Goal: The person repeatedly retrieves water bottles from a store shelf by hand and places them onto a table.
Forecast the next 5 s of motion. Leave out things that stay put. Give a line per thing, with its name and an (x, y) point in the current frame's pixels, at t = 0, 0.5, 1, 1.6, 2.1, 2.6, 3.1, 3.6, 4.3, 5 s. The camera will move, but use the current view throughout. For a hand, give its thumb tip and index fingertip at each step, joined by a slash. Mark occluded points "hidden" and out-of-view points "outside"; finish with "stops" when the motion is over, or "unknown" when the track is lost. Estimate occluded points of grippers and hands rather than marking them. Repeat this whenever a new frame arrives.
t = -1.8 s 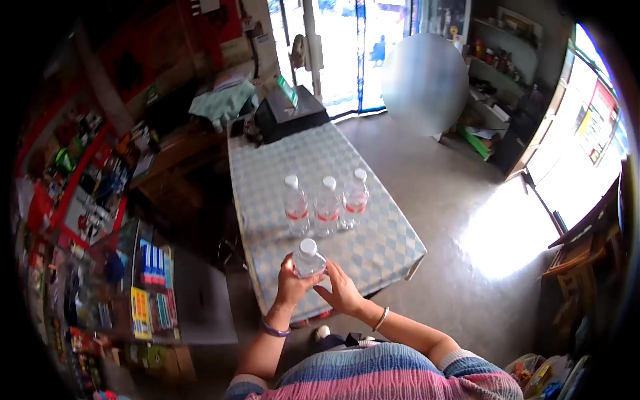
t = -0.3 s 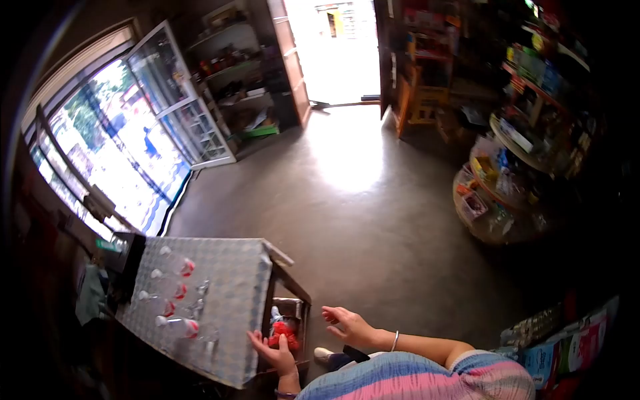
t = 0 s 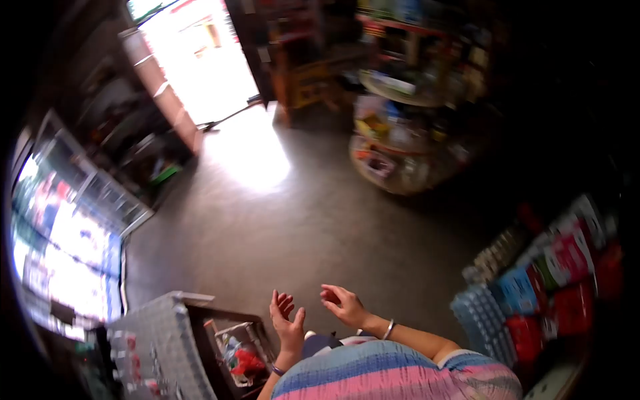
clear water bottle with red label: hidden hidden hidden hidden hidden (594, 189) (594, 189) hidden hidden (588, 161)
left hand: (302, 310)/(274, 292) (398, 216)/(389, 198) (471, 157)/(471, 150) (521, 134)/(520, 130) (533, 117)/(533, 115) (554, 126)/(555, 126) (577, 146)/(579, 147) (598, 172)/(598, 177) (594, 185)/(593, 192) (583, 162)/(589, 167)
right hand: (326, 302)/(324, 287) (431, 224)/(434, 213) (487, 175)/(491, 170) (536, 148)/(536, 147) (543, 127)/(544, 127) (559, 141)/(560, 142) (579, 154)/(581, 155) (594, 180)/(595, 184) (588, 195)/(590, 197) (589, 156)/(592, 159)

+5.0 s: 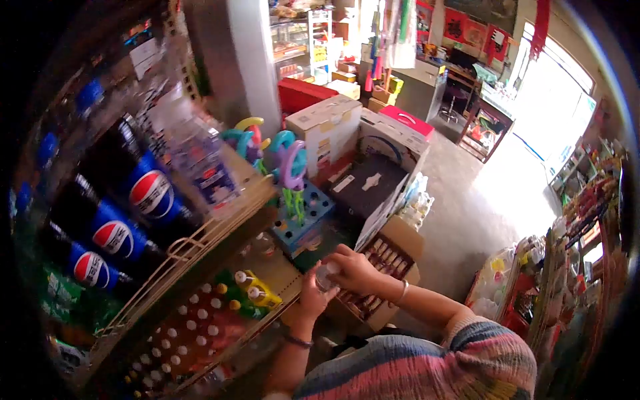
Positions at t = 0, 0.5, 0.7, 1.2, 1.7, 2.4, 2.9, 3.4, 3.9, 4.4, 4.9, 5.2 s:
clear water bottle with red label: (326, 277) (459, 273) (494, 262) (506, 222) (513, 173) (521, 141) (516, 120) (514, 107) (511, 103) (511, 104) (511, 104) hidden
left hand: (336, 287)/(322, 264) (455, 292)/(445, 279) (485, 282)/(477, 272) (503, 238)/(498, 232) (513, 180)/(511, 178) (521, 147)/(518, 145) (516, 122)/(514, 121) (515, 111)/(513, 106) (512, 106)/(510, 103) (509, 110)/(506, 105) (498, 124)/(496, 124) (502, 132)/(499, 133)
right hand: (332, 277)/(326, 262) (475, 263)/(474, 249) (512, 252)/(514, 236) (513, 224)/(515, 216) (515, 173)/(516, 170) (524, 139)/(524, 138) (517, 118)/(518, 116) (516, 106)/(517, 103) (513, 102)/(513, 100) (513, 106)/(514, 103) (501, 113)/(498, 112) (498, 119)/(496, 119)

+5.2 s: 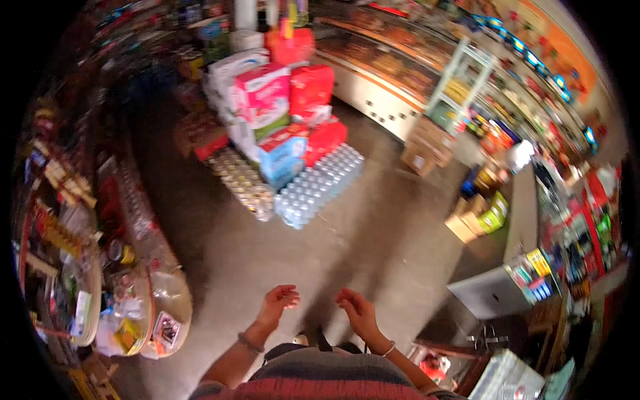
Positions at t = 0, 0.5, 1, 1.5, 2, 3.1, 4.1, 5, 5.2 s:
clear water bottle with red label: hidden hidden hidden hidden (185, 43) hidden (177, 48) (150, 97) (162, 104)
left hand: (293, 295)/(294, 288) (229, 227)/(231, 223) (169, 195)/(170, 194) (134, 134)/(135, 134) (143, 97)/(145, 98) (199, 55)/(204, 59) (186, 68)/(190, 68) (159, 123)/(169, 129) (169, 133)/(180, 139)
right hand: (343, 302)/(341, 289) (254, 217)/(250, 211) (176, 166)/(173, 163) (141, 131)/(142, 131) (148, 90)/(148, 90) (202, 56)/(206, 54) (178, 61)/(182, 56) (156, 114)/(158, 116) (169, 122)/(171, 128)

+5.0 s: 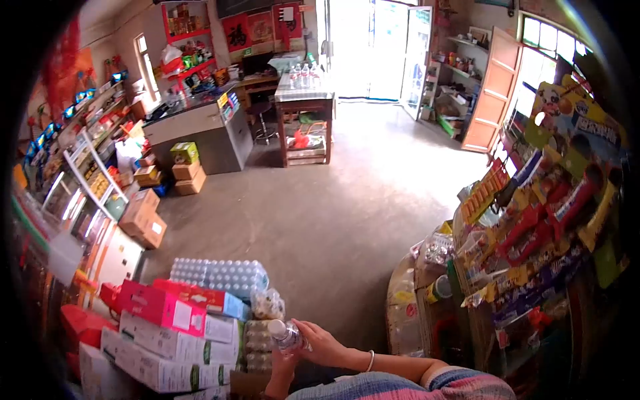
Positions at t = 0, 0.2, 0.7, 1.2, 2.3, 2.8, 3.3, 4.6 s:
clear water bottle with red label: (286, 337) (273, 276) (281, 171) (309, 112) (291, 74) (287, 73) (287, 71) hidden
left hand: (303, 347)/(292, 332) (295, 303)/(287, 287) (288, 214)/(287, 205) (305, 135)/(305, 138) (292, 88)/(289, 86) (284, 84)/(284, 85) (288, 84)/(285, 84) (314, 150)/(311, 157)
right hand: (296, 350)/(293, 320) (284, 299)/(286, 273) (281, 196)/(287, 176) (306, 129)/(311, 118) (291, 82)/(294, 76) (287, 81)/(290, 77) (288, 83)/(291, 76) (308, 138)/(296, 139)

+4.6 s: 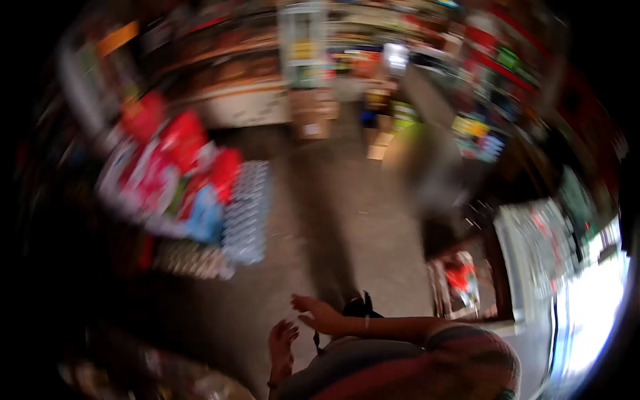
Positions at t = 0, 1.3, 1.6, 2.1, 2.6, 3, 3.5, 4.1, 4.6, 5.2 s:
clear water bottle with red label: hidden hidden hidden (91, 174) (91, 174) hidden hidden hidden (70, 242) (98, 258)
left hand: (288, 328)/(285, 320) (91, 291)/(91, 289) (80, 271)/(80, 270) (72, 234)/(73, 232) (78, 195)/(81, 194) (90, 179)/(94, 177) (91, 186)/(95, 184) (76, 208)/(81, 206) (78, 249)/(86, 246) (95, 266)/(106, 264)
right hand: (300, 318)/(293, 295) (87, 281)/(82, 277) (86, 268)/(84, 265) (69, 225)/(68, 222) (73, 194)/(72, 189) (90, 180)/(91, 174) (89, 187)/(91, 179) (71, 207)/(72, 202) (62, 241)/(63, 236) (96, 261)/(102, 263)

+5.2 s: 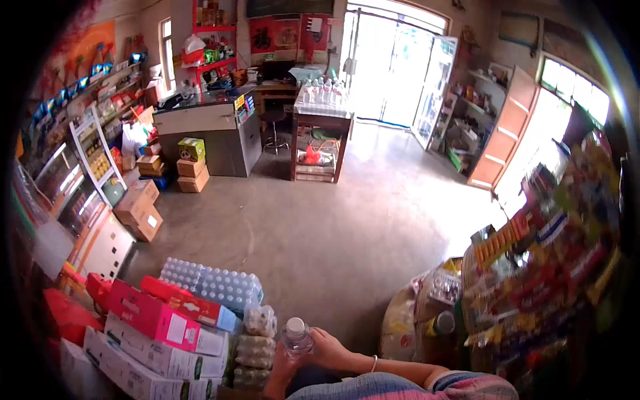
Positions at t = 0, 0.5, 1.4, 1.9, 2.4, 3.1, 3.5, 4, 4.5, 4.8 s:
clear water bottle with red label: (296, 339) (303, 242) (322, 134) (335, 110) (330, 99) (324, 100) (325, 101) hidden hidden hidden
left hand: (312, 354)/(300, 335) (308, 261)/(302, 252) (325, 146)/(321, 142) (334, 118)/(332, 114) (333, 106)/(329, 103) (327, 107)/(322, 105) (330, 109)/(325, 104) (316, 128)/(310, 129) (319, 165)/(314, 170) (321, 190)/(318, 198)
right hand: (302, 357)/(302, 331) (302, 251)/(305, 235) (320, 136)/(324, 129) (332, 112)/(336, 108) (333, 99)/(335, 94) (329, 100)/(332, 96) (332, 107)/(332, 102) (319, 125)/(312, 121) (306, 155)/(299, 160) (299, 188)/(295, 197)

